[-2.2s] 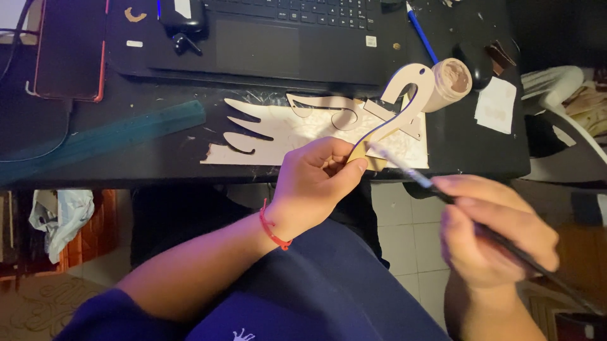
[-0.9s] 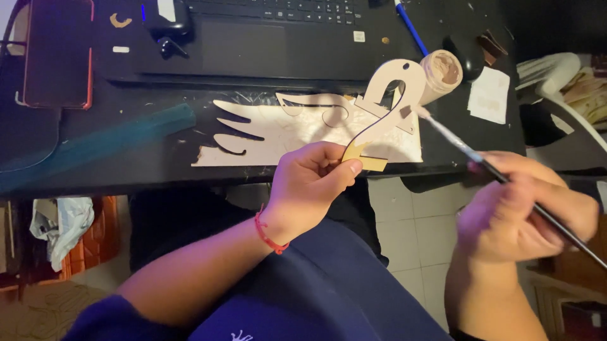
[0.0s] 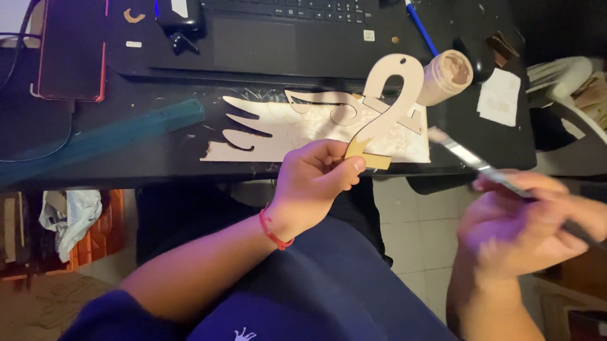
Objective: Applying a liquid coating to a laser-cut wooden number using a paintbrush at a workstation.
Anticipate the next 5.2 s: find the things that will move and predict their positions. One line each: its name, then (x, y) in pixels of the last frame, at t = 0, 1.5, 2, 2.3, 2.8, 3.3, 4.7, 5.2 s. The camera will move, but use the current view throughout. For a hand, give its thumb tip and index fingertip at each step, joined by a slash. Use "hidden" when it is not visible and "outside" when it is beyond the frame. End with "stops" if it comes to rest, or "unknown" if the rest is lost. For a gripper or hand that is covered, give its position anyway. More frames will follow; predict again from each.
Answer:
wooden number 2 cutout: (391, 114) (298, 138) (283, 135) stops
black-handled paintbrush: (522, 192) (351, 124) (420, 145) (386, 130) (352, 101) (350, 105) (355, 130) (342, 134)
left hand: (360, 163)/(353, 172) (234, 153)/(246, 119) (252, 163)/(246, 119) (252, 159)/(245, 121) (249, 159)/(248, 120) (246, 157)/(245, 120) (241, 171)/(214, 126) (239, 170)/(216, 133)
right hand: (545, 203)/(544, 203) (349, 139)/(343, 147) (440, 161)/(426, 138) (378, 130)/(380, 127) (318, 103)/(324, 107) (332, 100)/(343, 103) (365, 121)/(367, 128) (347, 126)/(343, 134)

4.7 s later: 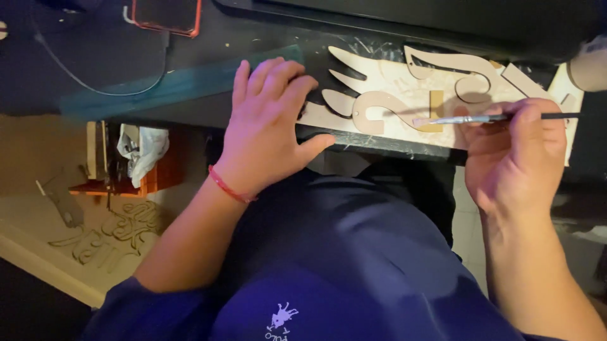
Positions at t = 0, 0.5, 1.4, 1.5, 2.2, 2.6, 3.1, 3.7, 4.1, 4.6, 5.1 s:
wooden number 2 cutout: (399, 108) (399, 108) (361, 109) (367, 111) (371, 115) stops
black-handled paintbrush: (501, 117) (483, 121) (468, 114) (473, 112) (497, 130) (501, 139) (500, 133) (493, 130) (496, 137) (500, 133) (507, 93)
left hand: (332, 143)/(314, 86) (331, 142)/(315, 95) (341, 153)/(316, 111) (345, 148)/(321, 110) (349, 140)/(325, 104) (347, 139)/(325, 103) (346, 140)/(324, 105) stops
right hand: (528, 110)/(518, 117) (497, 112)/(482, 120) (477, 104)/(466, 110) (482, 101)/(469, 109) (480, 119)/(481, 124) (498, 121)/(499, 135) (492, 115)/(495, 126) (483, 122)/(486, 130) (482, 123)/(487, 133) (477, 126)/(485, 132) (479, 84)/(481, 98)

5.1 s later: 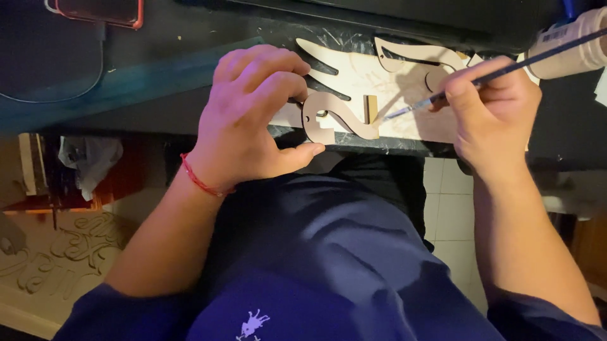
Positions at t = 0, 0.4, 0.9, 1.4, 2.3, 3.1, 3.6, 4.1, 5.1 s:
black-handled paintbrush: (479, 81) (481, 68) (461, 130) (464, 109) (482, 89) (466, 113) (485, 156) (476, 160) (475, 149)
right hand: (452, 72)/(453, 86) (461, 52)/(467, 64) (449, 122)/(451, 125) (447, 98)/(452, 103) (471, 74)/(474, 86) (455, 101)/(459, 109) (483, 147)/(480, 152) (479, 152)/(475, 157) (479, 136)/(474, 148)

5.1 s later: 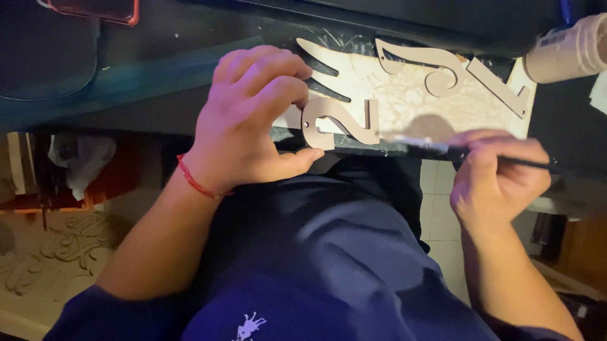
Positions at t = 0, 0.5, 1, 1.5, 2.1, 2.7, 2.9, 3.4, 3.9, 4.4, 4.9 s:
black-handled paintbrush: (474, 152) (462, 147) (469, 94) (470, 91) (479, 96) (485, 126) (459, 116) (474, 126) (464, 114) (458, 99) (453, 122)
right hand: (478, 140)/(473, 151) (457, 139)/(458, 143) (455, 84)/(459, 91) (450, 83)/(452, 91) (462, 89)/(464, 94) (478, 125)/(482, 120) (448, 114)/(452, 110) (464, 118)/(465, 121) (452, 107)/(458, 108) (455, 96)/(458, 93) (435, 112)/(440, 122)

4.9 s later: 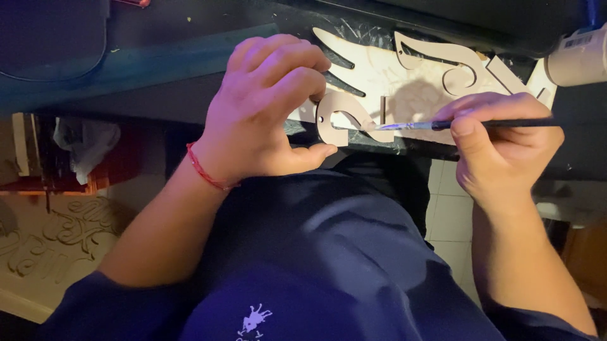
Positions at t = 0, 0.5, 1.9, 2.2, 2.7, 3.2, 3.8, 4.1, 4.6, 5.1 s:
black-handled paintbrush: (474, 124) (487, 137) (477, 98) (471, 90) (454, 97) (451, 95) (455, 96) (442, 74) (436, 66) (433, 75)
right hand: (457, 113)/(460, 124) (469, 126)/(470, 137) (473, 92)/(474, 89) (451, 84)/(454, 87) (434, 93)/(441, 92) (447, 85)/(452, 86) (457, 78)/(464, 90) (427, 73)/(442, 67) (419, 67)/(436, 59) (419, 71)/(436, 65)

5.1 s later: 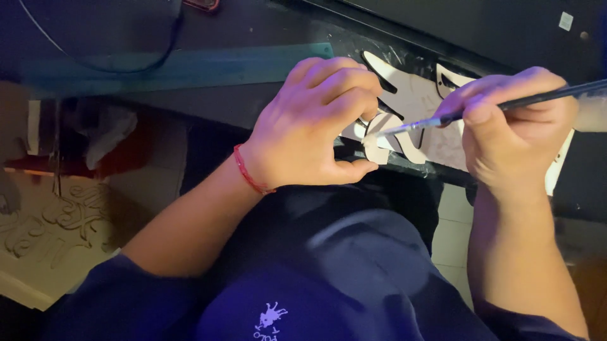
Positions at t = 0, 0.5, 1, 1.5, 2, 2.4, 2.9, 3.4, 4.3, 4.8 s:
black-handled paintbrush: (486, 111) (500, 122) (522, 112) (519, 123) (517, 129) (519, 162) (509, 133) (508, 134) (512, 147) (517, 176)
right hand: (475, 106)/(486, 101) (502, 103)/(508, 112) (527, 89)/(528, 108) (506, 101)/(506, 121) (511, 102)/(509, 125) (517, 137)/(514, 161) (503, 111)/(500, 126) (492, 110)/(492, 129) (501, 121)/(501, 145) (512, 151)/(509, 172)

